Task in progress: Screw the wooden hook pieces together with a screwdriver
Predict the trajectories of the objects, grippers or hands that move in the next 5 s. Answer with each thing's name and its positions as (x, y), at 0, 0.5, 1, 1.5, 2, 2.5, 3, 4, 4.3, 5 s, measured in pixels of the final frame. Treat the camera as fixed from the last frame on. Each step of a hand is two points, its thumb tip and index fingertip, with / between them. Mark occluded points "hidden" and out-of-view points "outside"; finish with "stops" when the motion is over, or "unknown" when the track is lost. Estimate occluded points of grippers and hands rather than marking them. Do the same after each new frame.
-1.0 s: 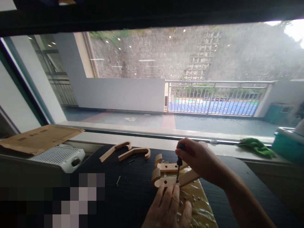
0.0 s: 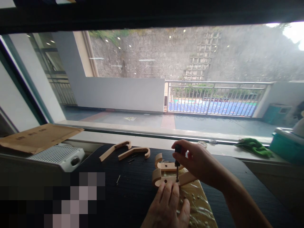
left hand: (182, 203)/(178, 185) (184, 204)/(183, 193) (181, 203)/(183, 196) (181, 202)/(185, 197) (182, 202)/(185, 197) (182, 202)/(185, 197) (183, 201)/(184, 194) (182, 202)/(185, 195) (182, 203)/(184, 194) (182, 203)/(183, 193)
right hand: (174, 155)/(172, 152) (176, 153)/(176, 154) (179, 160)/(178, 161) (177, 155)/(179, 157) (179, 159)/(181, 158) (178, 159)/(178, 156) (180, 156)/(177, 152) (178, 152)/(178, 150) (178, 158)/(178, 158) (176, 156)/(177, 157)

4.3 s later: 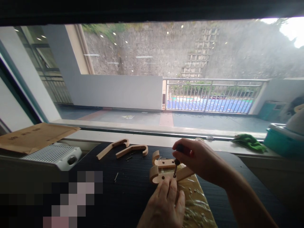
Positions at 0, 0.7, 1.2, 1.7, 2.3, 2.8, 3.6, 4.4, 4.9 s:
black-handled screwdriver: (178, 161) (176, 160) (178, 158) (177, 160) (178, 160) (177, 158) (176, 180) (177, 179) (185, 157)
left hand: (179, 197)/(181, 189) (179, 198)/(180, 188) (179, 198)/(180, 187) (182, 207)/(188, 199) (182, 205)/(188, 198) (183, 205)/(189, 198) (183, 209)/(188, 192) (182, 208)/(187, 190) (182, 209)/(185, 197)
right hand: (174, 154)/(174, 154) (173, 152)/(174, 153) (174, 148)/(179, 152) (173, 151)/(175, 153) (175, 152)/(176, 153) (172, 148)/(183, 154) (191, 197)/(177, 189) (193, 201)/(174, 181) (185, 145)/(188, 152)

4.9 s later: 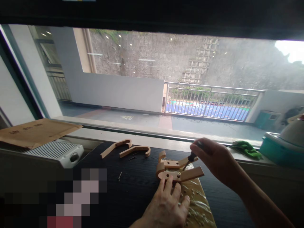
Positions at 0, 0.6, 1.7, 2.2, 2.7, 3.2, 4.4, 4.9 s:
black-handled screwdriver: (191, 158) (184, 155) (184, 156) (184, 158) stops
left hand: (185, 207)/(188, 197) (184, 202)/(190, 194) (185, 200)/(191, 194) (185, 201)/(192, 194) (185, 202)/(192, 194) (186, 203)/(191, 194) (186, 203)/(191, 194) (187, 205)/(192, 195)
right hand: (191, 147)/(193, 153) (181, 142)/(188, 150) (181, 143)/(187, 150) (180, 145)/(189, 152) (179, 148)/(187, 154) (180, 150)/(186, 154) stops

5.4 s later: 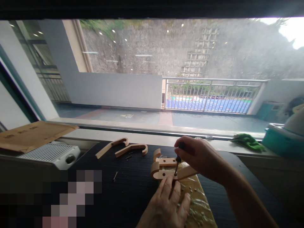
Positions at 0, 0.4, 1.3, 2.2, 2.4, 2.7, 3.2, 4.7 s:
right hand: (177, 152)/(177, 152) (178, 149)/(179, 148) (176, 150)/(178, 151) (175, 147)/(183, 153) (176, 149)/(175, 149) (175, 149)/(178, 153) (177, 150)/(177, 152) (174, 147)/(185, 156)

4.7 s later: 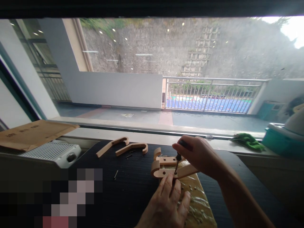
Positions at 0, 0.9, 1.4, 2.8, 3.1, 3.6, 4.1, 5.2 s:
right hand: (174, 146)/(185, 154) (181, 146)/(176, 145) (178, 146)/(175, 144) (178, 145)/(178, 149) (175, 145)/(178, 151) (177, 140)/(182, 147) (174, 145)/(180, 151) (176, 143)/(175, 145)

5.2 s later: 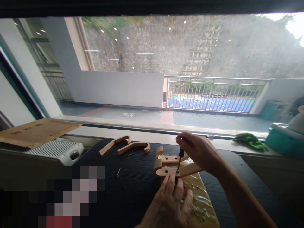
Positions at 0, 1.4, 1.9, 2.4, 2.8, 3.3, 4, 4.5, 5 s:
right hand: (178, 142)/(178, 143) (181, 147)/(175, 139) (184, 148)/(174, 138) (182, 149)/(175, 140) (183, 148)/(175, 142) (184, 145)/(176, 144) (181, 145)/(176, 144) (182, 143)/(175, 141) (182, 142)/(177, 141)

